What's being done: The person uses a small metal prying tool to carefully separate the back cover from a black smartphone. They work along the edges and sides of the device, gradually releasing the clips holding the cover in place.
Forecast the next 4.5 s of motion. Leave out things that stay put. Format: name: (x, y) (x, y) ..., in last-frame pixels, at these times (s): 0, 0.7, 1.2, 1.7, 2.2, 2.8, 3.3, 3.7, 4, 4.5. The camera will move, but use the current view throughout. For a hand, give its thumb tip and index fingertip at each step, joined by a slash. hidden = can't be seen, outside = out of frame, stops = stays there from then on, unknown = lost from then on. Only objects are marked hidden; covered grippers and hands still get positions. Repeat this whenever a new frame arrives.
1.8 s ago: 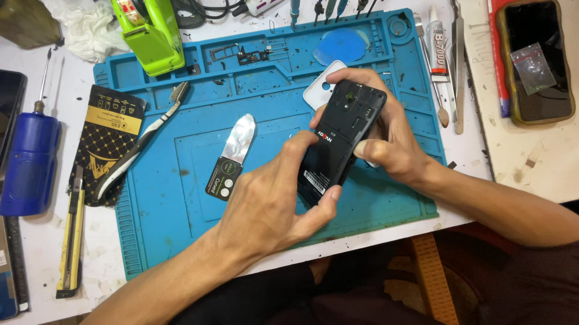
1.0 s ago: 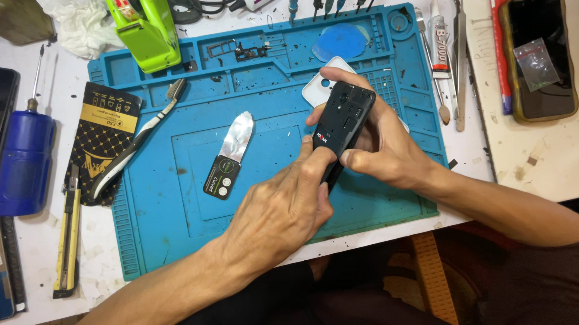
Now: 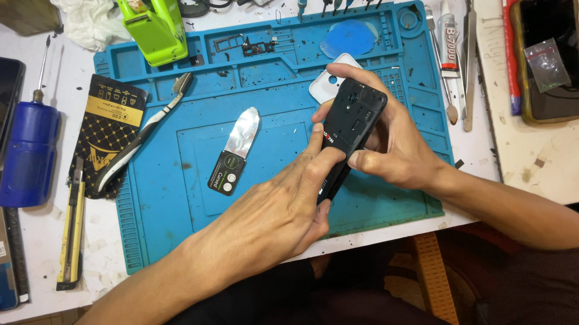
black smartphone: (346, 138) (346, 137) (341, 137) (342, 139) (346, 134) (354, 119) (353, 120) (354, 119) (356, 119) (362, 108)
left hand: (323, 208)/(339, 153) (318, 205)/(338, 165) (317, 217)/(349, 174) (310, 197)/(355, 170) (318, 198)/(346, 158) (325, 174)/(322, 138) (337, 186)/(321, 147) (328, 182)/(319, 145) (324, 180)/(319, 147) (301, 155)/(311, 127)
right hand: (348, 158)/(329, 69) (342, 168)/(351, 62) (323, 173)/(349, 60) (321, 179)/(353, 63) (330, 165)/(347, 63) (363, 132)/(352, 52) (359, 134)/(348, 61) (346, 141)/(364, 54) (346, 139)/(367, 53) (371, 133)/(365, 29)

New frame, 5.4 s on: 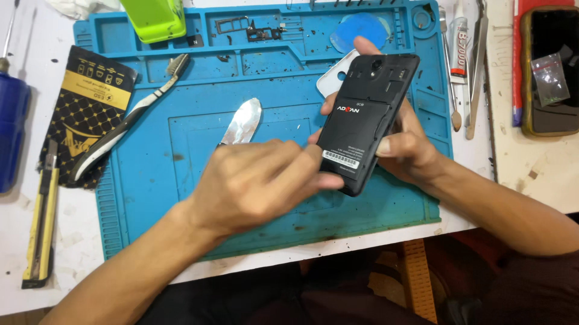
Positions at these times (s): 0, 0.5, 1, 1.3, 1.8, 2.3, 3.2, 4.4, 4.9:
black smartphone: (366, 123) (383, 103) (386, 94) (386, 96) (387, 97) stops
metal prying tool with black handle: (237, 135) (253, 126) (299, 139) (338, 149) (340, 152) (338, 149) (338, 139) (337, 137) (340, 141)
left hand: (342, 180)/(306, 162) (250, 138)/(235, 126) (315, 137)/(294, 141) (321, 150)/(320, 148) (327, 160)/(324, 153) (332, 151)/(320, 147) (323, 147)/(319, 140) (319, 133)/(313, 134) (313, 140)/(325, 137)
right hand: (374, 144)/(362, 43) (380, 114)/(396, 36) (388, 105)/(404, 42) (386, 107)/(402, 43) (385, 107)/(405, 44) (381, 115)/(413, 57) (379, 111)/(420, 53) (377, 108)/(424, 54) (383, 110)/(419, 54)

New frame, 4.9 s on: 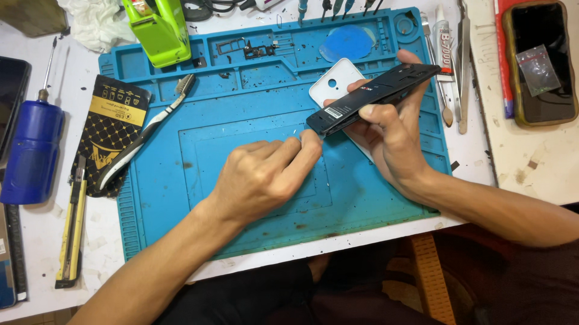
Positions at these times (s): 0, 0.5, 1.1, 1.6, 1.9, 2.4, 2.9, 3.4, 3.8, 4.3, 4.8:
black smartphone: (372, 99) (364, 107) (361, 111) (361, 110) (360, 111) (361, 111) (355, 126) (363, 115) (359, 125) (353, 121) (354, 120)
metal prying tool with black handle: (321, 138) (323, 150) (327, 155) (324, 157) (325, 157) (323, 155) (325, 153) (277, 150) (246, 148) stops
left hand: (299, 139)/(311, 136) (315, 155)/(309, 150) (314, 155)/(310, 153) (301, 159)/(310, 153) (309, 157)/(309, 153) (303, 157)/(306, 154) (294, 150)/(307, 148) (282, 121)/(247, 120) (338, 183)/(315, 107) (336, 174)/(312, 112) (335, 172)/(312, 110)
right hand: (365, 110)/(395, 56) (374, 112)/(374, 65) (374, 116)/(366, 67) (372, 117)/(367, 67) (372, 117)/(367, 67) (367, 117)/(372, 65) (345, 143)/(365, 70) (360, 143)/(388, 39) (341, 164)/(374, 47) (341, 159)/(361, 49) (339, 158)/(354, 49)

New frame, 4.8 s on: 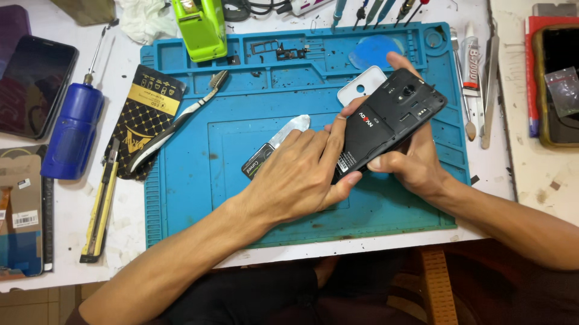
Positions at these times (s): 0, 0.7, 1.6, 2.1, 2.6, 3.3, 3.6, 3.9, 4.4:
black smartphone: (385, 126) (390, 128) (377, 164) (367, 177) (365, 180) (378, 189) (381, 184) stops
metal prying tool with black handle: (273, 146) (273, 146) (276, 117) (311, 139) (309, 143) (315, 162) (311, 159) (307, 158) (317, 163)
left hand: (359, 175)/(344, 113) (366, 181)/(346, 119) (258, 136)/(288, 120) (333, 142)/(333, 137) (328, 151)/(327, 139) (335, 155)/(331, 159) (326, 153)/(325, 148) (324, 151)/(323, 151) (316, 140)/(325, 154)
right hand: (369, 161)/(391, 59) (383, 163)/(408, 49) (380, 174)/(340, 92) (370, 176)/(325, 122) (366, 180)/(326, 131) (371, 187)/(327, 148) (374, 177)/(327, 148) (368, 185)/(326, 150) (370, 183)/(326, 151)

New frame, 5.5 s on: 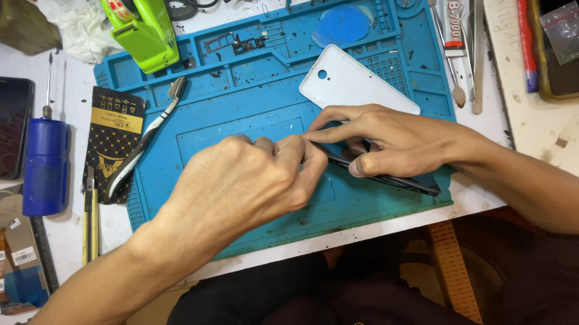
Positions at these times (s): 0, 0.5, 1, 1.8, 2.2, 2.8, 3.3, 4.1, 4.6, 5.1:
black smartphone: (373, 170) (374, 172) (376, 170) (336, 173) (322, 170) (319, 178) (319, 180) (320, 175) (324, 184) (322, 185)
metal prying tool with black handle: hidden hidden hidden (252, 134) (205, 183) stops
left hand: (279, 155)/(291, 156) (282, 155)/(302, 153) (286, 157)/(309, 150) (272, 129)/(240, 127) (291, 155)/(284, 109) (301, 178)/(288, 109) (323, 225)/(312, 160) (309, 229)/(322, 197) (322, 213)/(319, 215) (317, 223)/(321, 227)
right hand: (353, 169)/(301, 154) (358, 174)/(315, 164) (357, 173)/(312, 162) (339, 185)/(285, 134) (332, 182)/(298, 108) (328, 195)/(302, 107) (325, 213)/(308, 114) (334, 220)/(319, 138) (330, 222)/(324, 142) (331, 231)/(319, 139)

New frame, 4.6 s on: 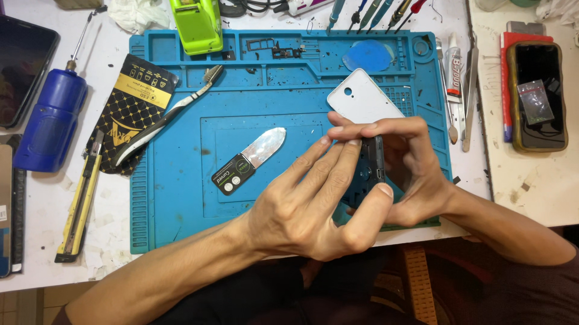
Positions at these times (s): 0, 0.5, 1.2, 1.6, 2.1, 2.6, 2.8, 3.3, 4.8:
black smartphone: (371, 172) (367, 173) (371, 170) (374, 175) (377, 184) (367, 175) (366, 189) (370, 202) (397, 202)
metal prying tool with black handle: (249, 161) (249, 161) (261, 145) (266, 139) (244, 134) (257, 112) (332, 165) hidden hidden
left hand: (377, 190)/(376, 191) (372, 199)/(369, 206) (349, 164)/(297, 137) (262, 155)/(251, 137) (240, 155)/(232, 128) (268, 116)/(256, 113) (320, 155)/(320, 159) (325, 158)/(314, 170) (318, 177)/(310, 196)
right hand: (358, 213)/(371, 139) (357, 222)/(365, 136) (365, 210)/(371, 137) (376, 219)/(368, 136) (374, 223)/(357, 140) (379, 193)/(334, 123) (376, 199)/(320, 138) (371, 203)/(310, 161) (382, 204)/(361, 219)

